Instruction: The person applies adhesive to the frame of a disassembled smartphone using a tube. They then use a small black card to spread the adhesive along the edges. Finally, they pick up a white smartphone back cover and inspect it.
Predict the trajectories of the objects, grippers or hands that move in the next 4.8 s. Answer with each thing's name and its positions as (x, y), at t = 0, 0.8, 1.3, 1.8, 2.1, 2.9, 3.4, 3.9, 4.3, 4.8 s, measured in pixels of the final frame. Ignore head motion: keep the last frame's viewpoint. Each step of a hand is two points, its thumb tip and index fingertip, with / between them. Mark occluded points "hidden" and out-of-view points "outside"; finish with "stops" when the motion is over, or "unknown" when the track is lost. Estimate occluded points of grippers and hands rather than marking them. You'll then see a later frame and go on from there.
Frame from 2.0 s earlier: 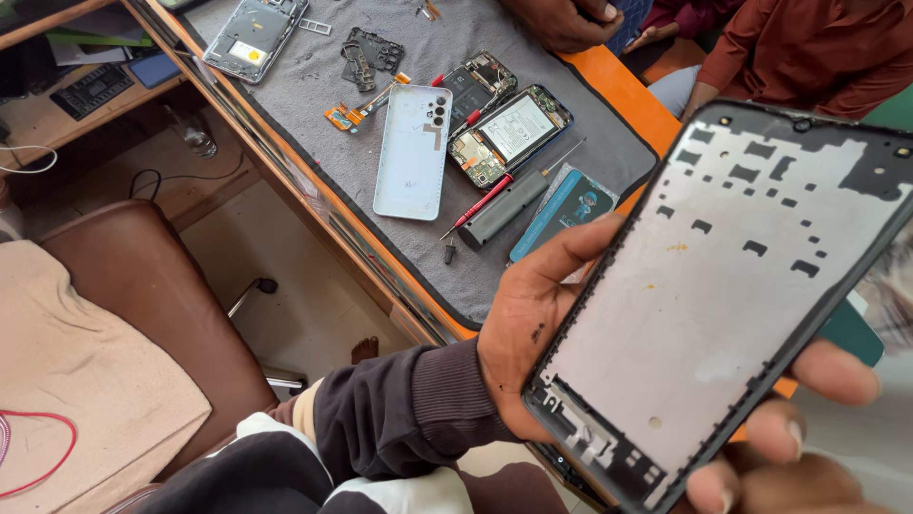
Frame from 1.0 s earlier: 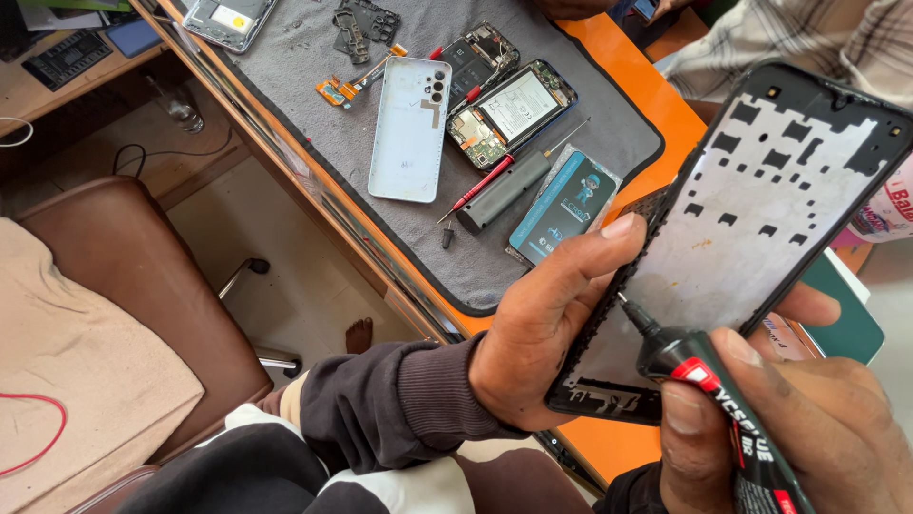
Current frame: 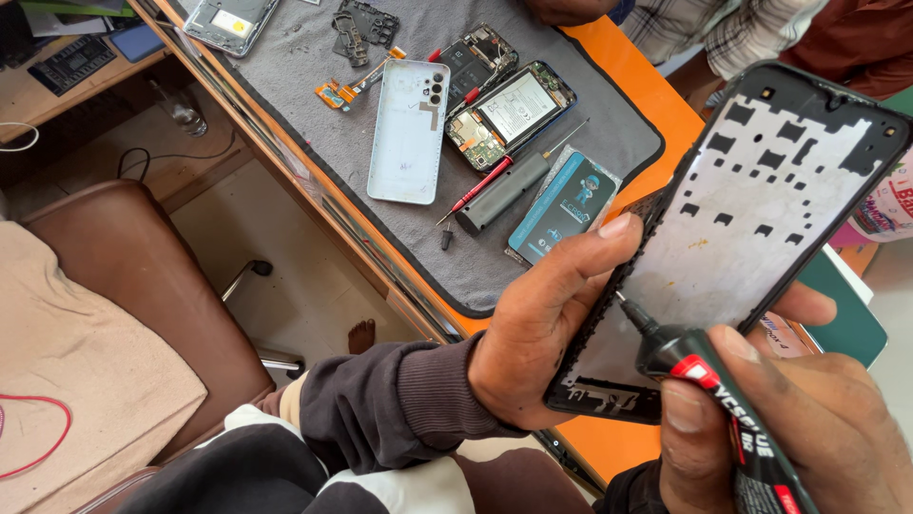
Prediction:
black and silver smartphone frame: (728, 246) (715, 270) (739, 291) (750, 299) (742, 304) (722, 318) (727, 318) (713, 330) (726, 338) (585, 212)
black and red adhesive tube: (740, 431) (796, 421) (850, 474) (825, 481) (805, 476) (793, 475) (786, 474) (807, 466) outside (846, 399)
left hand: (616, 224)/(732, 257) (623, 230)/(770, 252) (610, 251)/(695, 298) (612, 247)/(700, 293) (618, 243)/(725, 294) (627, 231)/(797, 321) (623, 238)/(773, 304) (600, 275)/(686, 290) (638, 296)/(750, 330) (536, 252)/(637, 162)
right hand: (674, 401)/(724, 360) (751, 426)/(770, 324) (777, 432)/(779, 353) (783, 430)/(775, 364) (788, 423)/(778, 362) (799, 420)/(777, 371) (818, 422)/(789, 376) (828, 416)/(793, 376) (846, 358)/(786, 349) (890, 388)/(822, 321)

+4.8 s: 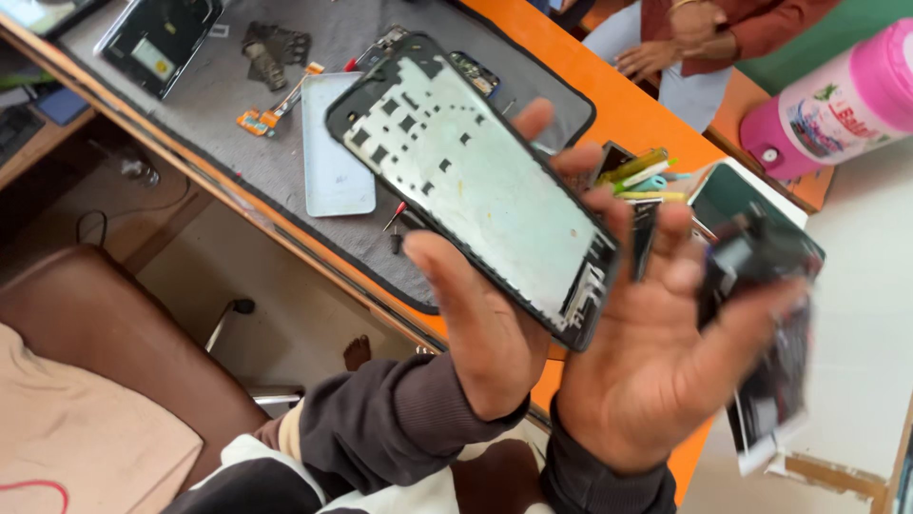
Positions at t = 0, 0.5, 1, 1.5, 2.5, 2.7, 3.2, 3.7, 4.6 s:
black and silver smartphone frame: (471, 193) (567, 245) (563, 391) (508, 337) (516, 304) (516, 308) (512, 310) (511, 309) (502, 307)
black and red adhesive tube: (763, 328) (854, 237) (747, 203) (759, 197) (643, 337) (642, 334) (634, 337) (631, 338) (618, 340)
left hand: (406, 249)/(528, 128) (344, 330)/(494, 239) (455, 236)/(542, 293) (462, 237)/(561, 280) (441, 254)/(530, 281) (440, 255)/(530, 282) (436, 251)/(524, 295) (437, 258)/(528, 287) (430, 253)/(538, 255)
right hand: (801, 311)/(733, 255) (883, 198)/(813, 200) (744, 170)/(668, 180) (739, 168)/(680, 161) (560, 256)/(542, 247) (561, 255)/(540, 253) (556, 256)/(541, 244) (553, 261)/(541, 246) (533, 264)/(523, 249)

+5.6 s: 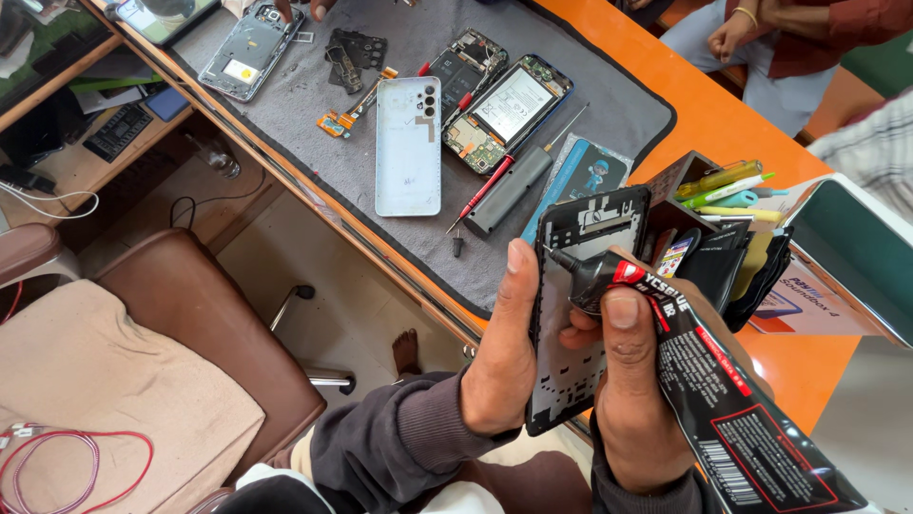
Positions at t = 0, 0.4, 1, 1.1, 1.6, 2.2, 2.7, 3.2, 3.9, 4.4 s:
black and silver smartphone frame: (583, 311) (582, 312) (581, 302) (580, 296) (578, 281) (575, 268) (553, 258) (578, 245) stops
black and red adhesive tube: (705, 374) (699, 382) (693, 390) (688, 392) (676, 401) (661, 416) (819, 464) (673, 395) (662, 388) (664, 400)
left hand: (507, 243)/(618, 282) (502, 248)/(623, 278) (502, 236)/(620, 262) (499, 228)/(626, 263) (493, 209)/(620, 252) (481, 190)/(611, 219) (469, 163)/(601, 188) (488, 163)/(603, 196) (491, 167)/(602, 191) (492, 173)/(604, 195)
right hand: (619, 299)/(611, 285) (615, 300)/(611, 283) (612, 308)/(618, 285) (606, 306)/(613, 283) (595, 307)/(609, 280) (583, 317)/(604, 282) (793, 443)/(728, 379) (581, 304)/(605, 266) (574, 306)/(595, 269) (577, 304)/(602, 277)

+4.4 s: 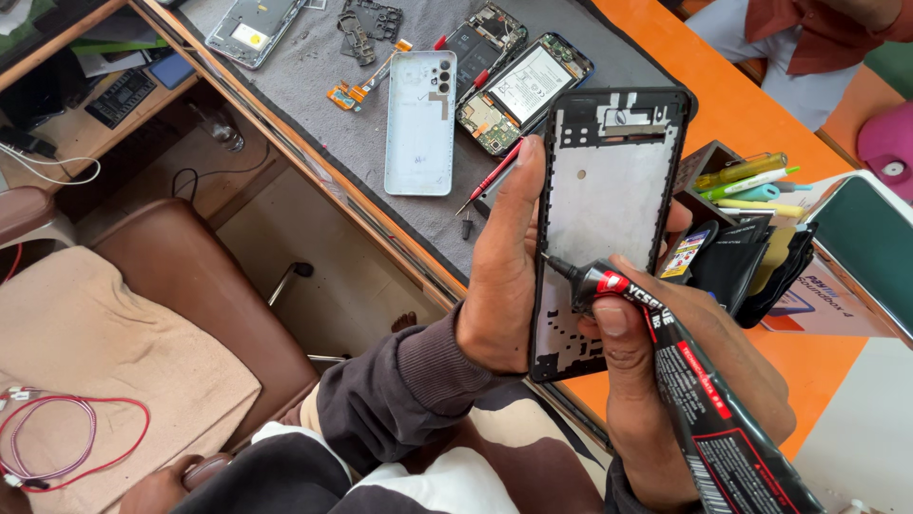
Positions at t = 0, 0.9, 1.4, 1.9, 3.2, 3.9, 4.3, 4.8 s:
black and silver smartphone frame: (606, 231) (599, 226) (595, 216) (597, 203) (573, 186) (573, 183) (559, 177) (568, 218)
black and red adhesive tube: (693, 388) (671, 405) (666, 422) (663, 428) (643, 459) (665, 466) (773, 471) (783, 409)
left hand: (518, 151)/(634, 179) (513, 137)/(628, 169) (505, 129)/(620, 166) (506, 125)/(626, 157) (493, 99)/(613, 151) (492, 101)/(611, 143) (474, 87)/(599, 108) (487, 98)/(633, 128)
right hand: (606, 288)/(629, 262) (593, 307)/(619, 280) (584, 317)/(618, 285) (588, 319)/(618, 295) (572, 354)/(597, 326) (592, 377)/(615, 342) (690, 454)/(662, 403) (762, 413)/(712, 353)

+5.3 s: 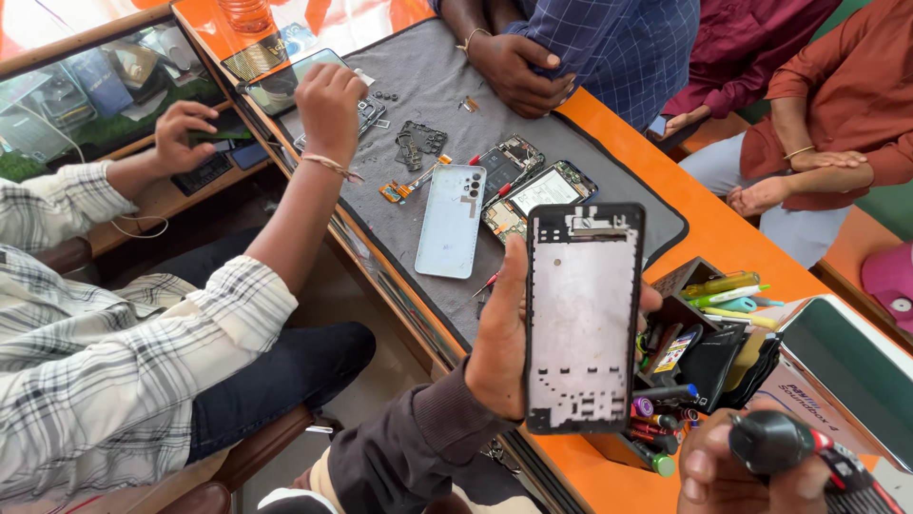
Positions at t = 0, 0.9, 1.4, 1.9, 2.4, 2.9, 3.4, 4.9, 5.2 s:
black and silver smartphone frame: (582, 318) (616, 339) (622, 340) (623, 340) (624, 342) (622, 344) (622, 344) stops
black and red adhesive tube: (827, 468) (743, 403) (743, 415) (746, 421) (743, 423) (741, 426) (740, 430) (742, 442) (742, 445)
left hand: (506, 233)/(619, 263) (561, 398)/(585, 276) (567, 416)/(593, 290) (561, 420)/(598, 287) (567, 417)/(599, 289) (565, 418)/(598, 290) (570, 427)/(597, 294) stops
right hand: (822, 474)/(757, 416) (646, 339)/(638, 325) (654, 345)/(653, 331) (656, 348)/(652, 333) (656, 351)/(652, 334) (657, 355)/(652, 347) (657, 362)/(656, 344) (656, 364)/(649, 352) (653, 367)/(641, 364)

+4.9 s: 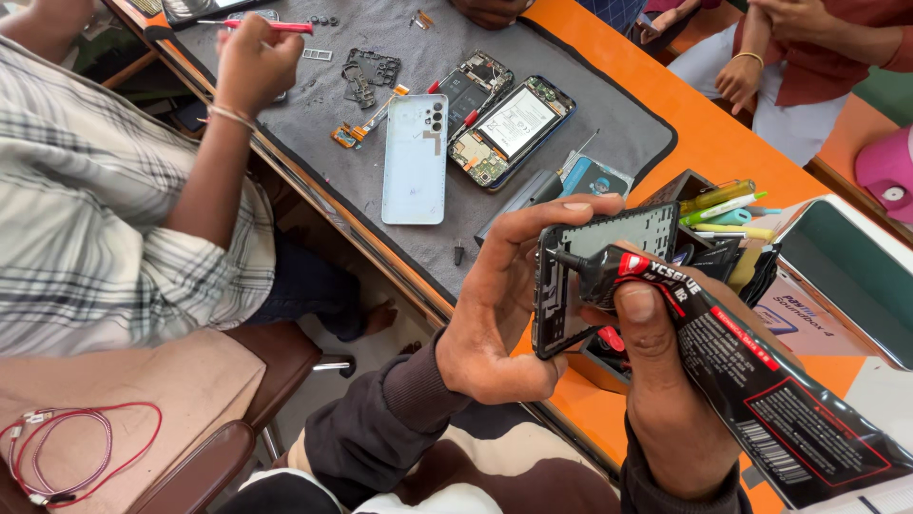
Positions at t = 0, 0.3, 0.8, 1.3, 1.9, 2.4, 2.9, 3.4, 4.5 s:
black and red adhesive tube: (726, 358) (725, 363) (723, 371) (719, 381) (720, 393) (721, 399) (713, 409) (707, 420) (718, 413)
left hand: (548, 361)/(572, 219) (549, 360)/(570, 221) (545, 366)/(569, 223) (544, 365)/(570, 225) (545, 364)/(569, 218) (541, 360)/(566, 226) (533, 359)/(559, 232) (530, 350)/(557, 230) (527, 347)/(544, 233)
right hand: (635, 287)/(627, 276) (631, 291)/(618, 289) (624, 299)/(626, 290) (623, 304)/(628, 289) (622, 315)/(628, 296) (616, 323)/(631, 295) (612, 330)/(619, 297) (602, 340)/(612, 304) (602, 338)/(609, 303)

